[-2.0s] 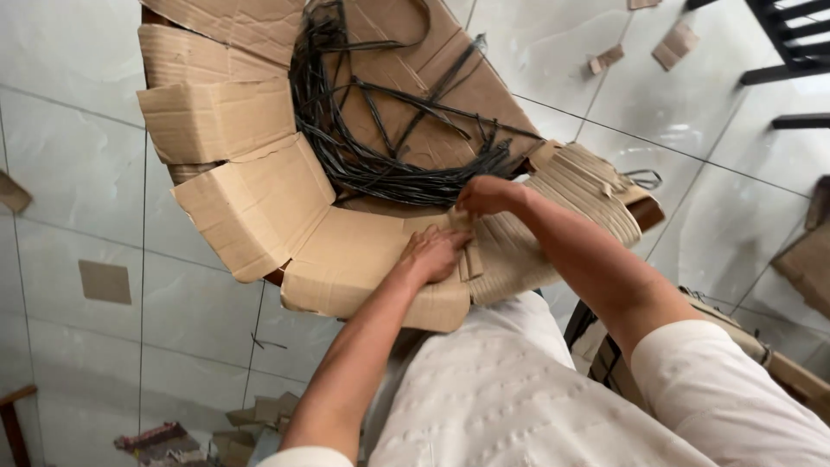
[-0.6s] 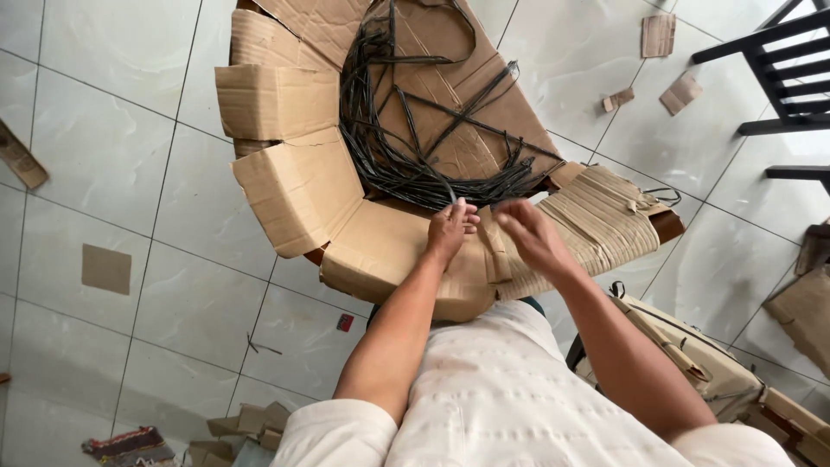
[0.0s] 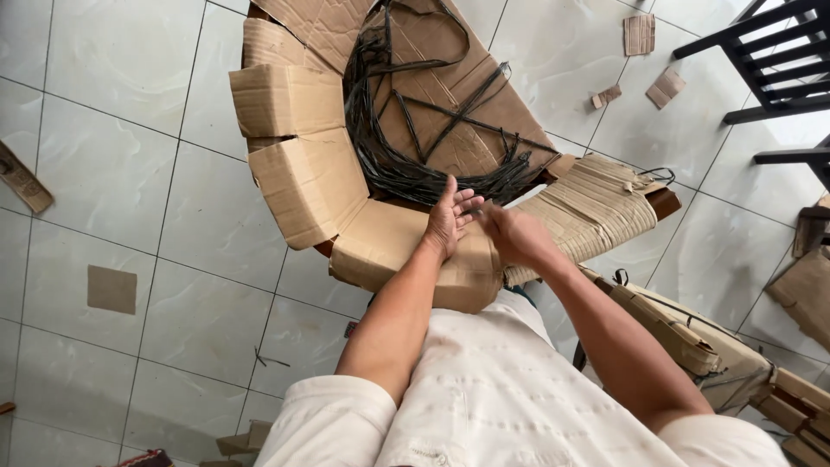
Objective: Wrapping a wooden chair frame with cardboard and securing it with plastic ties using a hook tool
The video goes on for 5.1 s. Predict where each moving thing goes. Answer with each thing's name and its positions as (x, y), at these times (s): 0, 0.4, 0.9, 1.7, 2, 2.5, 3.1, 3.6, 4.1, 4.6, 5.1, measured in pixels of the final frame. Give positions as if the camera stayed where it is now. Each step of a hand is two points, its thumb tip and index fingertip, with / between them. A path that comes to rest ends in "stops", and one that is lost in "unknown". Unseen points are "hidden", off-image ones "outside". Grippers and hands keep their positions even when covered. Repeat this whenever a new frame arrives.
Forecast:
black plastic tie strip: (476, 214) (504, 281) (538, 311) (498, 264) (485, 248) (554, 374) (512, 320) (475, 216) (466, 205) (502, 218) (512, 287)
left hand: (451, 177)/(472, 191) (449, 194)/(467, 205) (446, 195)/(462, 209) (452, 190)/(461, 184) (452, 192)/(470, 206) (481, 229)/(477, 220) (490, 223)/(478, 220) (477, 218)/(466, 216) (476, 218)/(474, 217) (493, 224)/(494, 226) (509, 243)/(508, 244)
right hand: (477, 225)/(489, 231) (555, 320)/(546, 324) (629, 387)/(625, 412) (458, 235)/(449, 214) (494, 252)/(488, 247) (597, 343)/(588, 340) (515, 320)/(513, 321) (477, 284)/(473, 285) (474, 282)/(468, 284) (492, 286)/(483, 290) (524, 305)/(515, 309)

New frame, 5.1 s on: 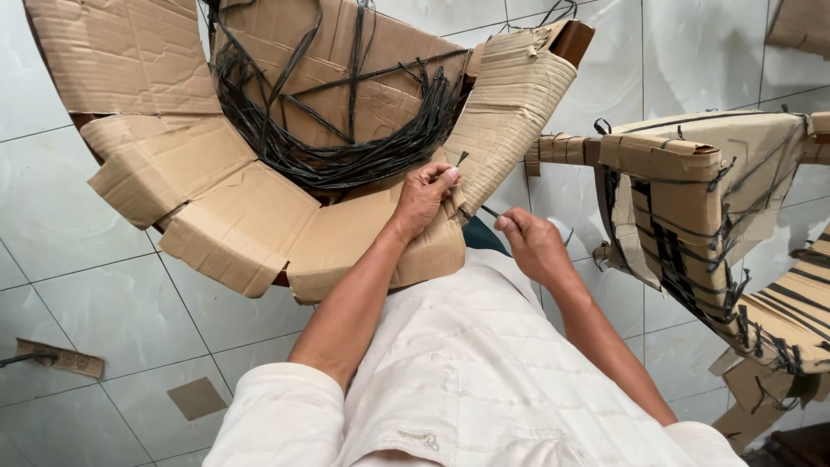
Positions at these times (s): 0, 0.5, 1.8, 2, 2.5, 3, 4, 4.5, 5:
black plastic tie strip: (485, 209) (468, 186) (455, 168) (458, 171) (455, 170) (461, 174) (515, 190) (521, 189) (513, 192)
left hand: (459, 169)/(460, 171) (478, 178)/(477, 190) (475, 162)/(473, 187) (476, 166)/(474, 187) (470, 166)/(473, 178) (477, 172)/(478, 182) stops
right hand: (503, 219)/(499, 227) (468, 172)/(479, 181) (485, 167)/(487, 175) (485, 170)/(485, 180) (480, 195)/(479, 191) (500, 179)/(496, 183) (655, 199)/(650, 202) (672, 199)/(672, 204) (634, 202)/(640, 198)

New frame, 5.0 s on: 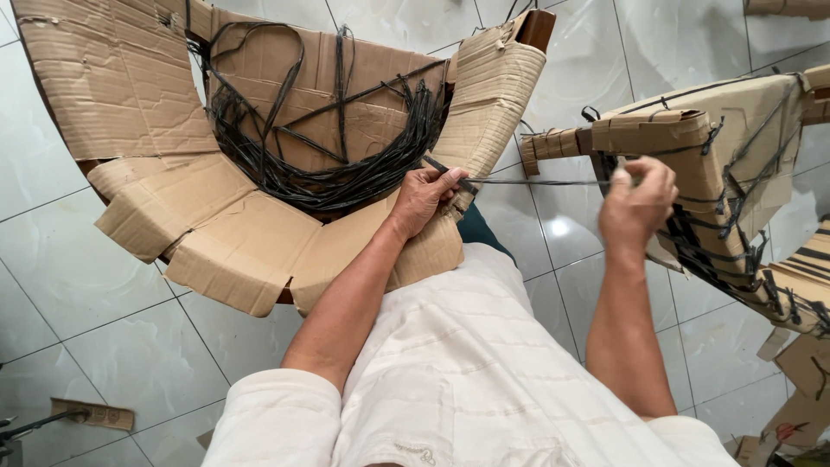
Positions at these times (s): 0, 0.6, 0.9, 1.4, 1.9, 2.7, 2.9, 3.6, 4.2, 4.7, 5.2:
black plastic tie strip: (499, 182) (470, 182) (474, 175) (476, 185) (465, 179) (463, 177) (453, 178) (448, 183) (449, 179) (452, 177) (469, 185)
left hand: (460, 172)/(465, 173) (465, 171)/(465, 177) (464, 169)/(462, 180) (463, 164)/(460, 179) (462, 164)/(458, 177) (457, 159)/(460, 173) (453, 156)/(456, 173) (441, 156)/(440, 157) (455, 182)/(451, 170) (457, 185)/(454, 178) (443, 173)/(445, 182)
right hand: (623, 174)/(628, 169) (483, 172)/(479, 184) (502, 164)/(495, 173) (498, 181)/(497, 188) (477, 168)/(473, 163) (461, 179)/(464, 169) (458, 184)/(458, 171) (453, 179)/(449, 182) (457, 175)/(453, 178) (461, 172)/(455, 175) (489, 185)/(487, 193)

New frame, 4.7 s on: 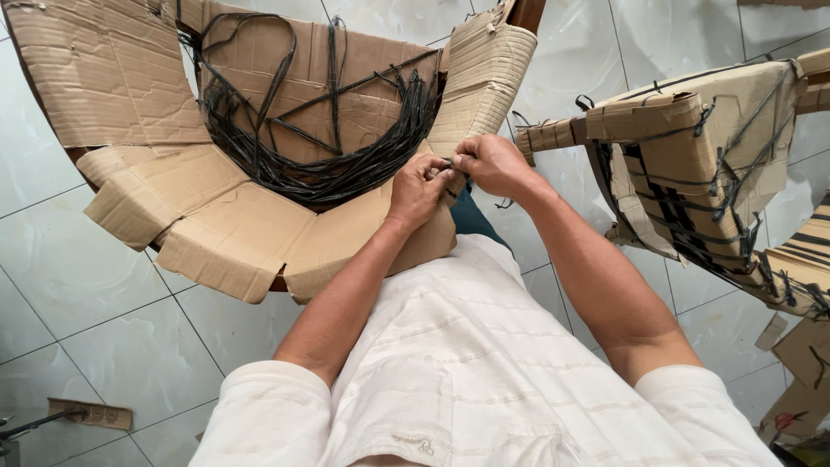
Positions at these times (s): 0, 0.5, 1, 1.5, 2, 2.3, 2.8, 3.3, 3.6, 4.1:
black plastic tie strip: (447, 165) (465, 173) (471, 178) (481, 181) (489, 184) (492, 186) (504, 181) (471, 145) (450, 138) (452, 148)
left hand: (453, 173)/(450, 166) (439, 161)/(441, 171) (450, 152)/(454, 163) (465, 166)/(466, 162) (457, 161)/(448, 140) (455, 157)/(456, 151) (462, 162)/(463, 153) (470, 171)/(466, 170) (462, 152)/(456, 167) (456, 155)/(460, 159)
right hand: (456, 159)/(450, 162) (484, 172)/(482, 180) (488, 180)/(482, 188) (510, 191)/(504, 196) (534, 201)/(527, 207) (538, 203)/(531, 209) (562, 188)/(561, 207) (480, 96)/(483, 113) (514, 81)/(513, 73) (469, 152)/(464, 161)

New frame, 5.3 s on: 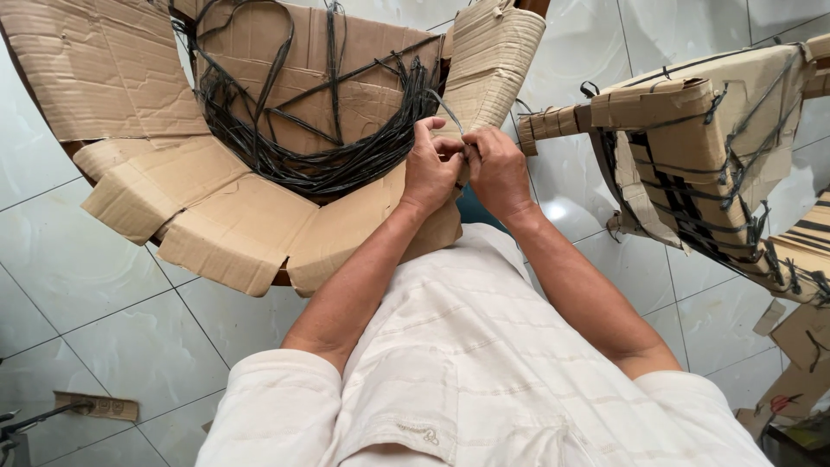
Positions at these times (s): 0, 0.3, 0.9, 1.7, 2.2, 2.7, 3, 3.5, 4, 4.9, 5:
black plastic tie strip: (459, 134) (469, 154) (469, 153) (469, 155) (467, 153) (469, 154) (480, 152) (498, 168) (482, 170) (495, 178) (499, 180)
left hand: (461, 156)/(443, 122) (460, 155)/(451, 128) (467, 161)/(464, 152) (464, 157)/(467, 150) (461, 154)/(461, 149) (461, 156)/(461, 150) (452, 148)/(455, 146) (460, 153)/(456, 160) (471, 148)/(471, 163) (471, 143)/(473, 163) (473, 139)/(472, 160)
right hand: (464, 143)/(463, 139) (472, 149)/(473, 150) (476, 148)/(472, 155) (477, 152)/(472, 155) (474, 155)/(475, 151) (480, 160)/(480, 136) (503, 135)/(504, 110) (549, 173)/(553, 161) (485, 182)/(490, 166) (516, 192)/(508, 200) (521, 193)/(517, 189)

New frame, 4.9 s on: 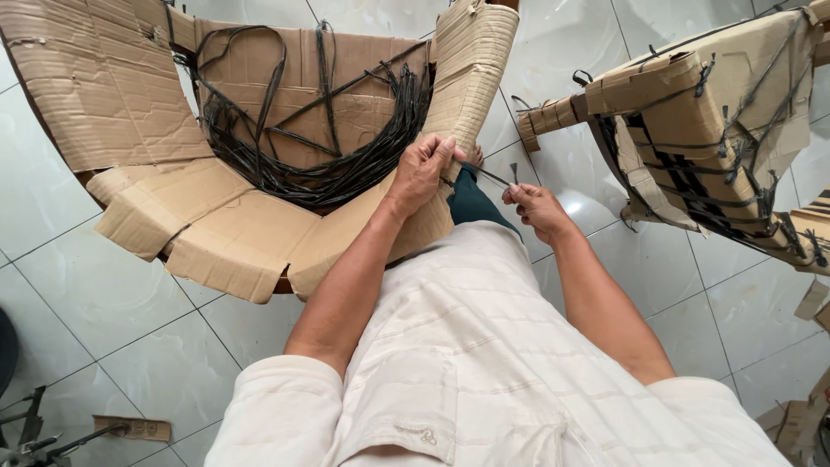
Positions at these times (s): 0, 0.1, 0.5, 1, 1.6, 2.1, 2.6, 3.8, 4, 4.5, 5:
black plastic tie strip: (485, 173) (486, 173) (466, 161) (453, 157) (463, 161) (484, 149) (448, 134) (459, 152) stops
left hand: (454, 139)/(459, 159) (456, 135)/(458, 155) (457, 141)/(459, 150) (433, 134)/(440, 142) (461, 147)/(463, 142) (470, 144)/(472, 142) (466, 140)/(466, 154) (453, 158)/(450, 121) (454, 155)/(457, 127) (457, 156)/(451, 156) (457, 159)/(454, 158)
right hand: (510, 185)/(503, 194) (517, 186)/(513, 183) (478, 162)/(488, 136) (467, 160)/(462, 173) (472, 161)/(467, 177) (504, 138)/(511, 138) (459, 145)/(463, 128) (468, 156)/(461, 150) (470, 152)/(466, 156) stops

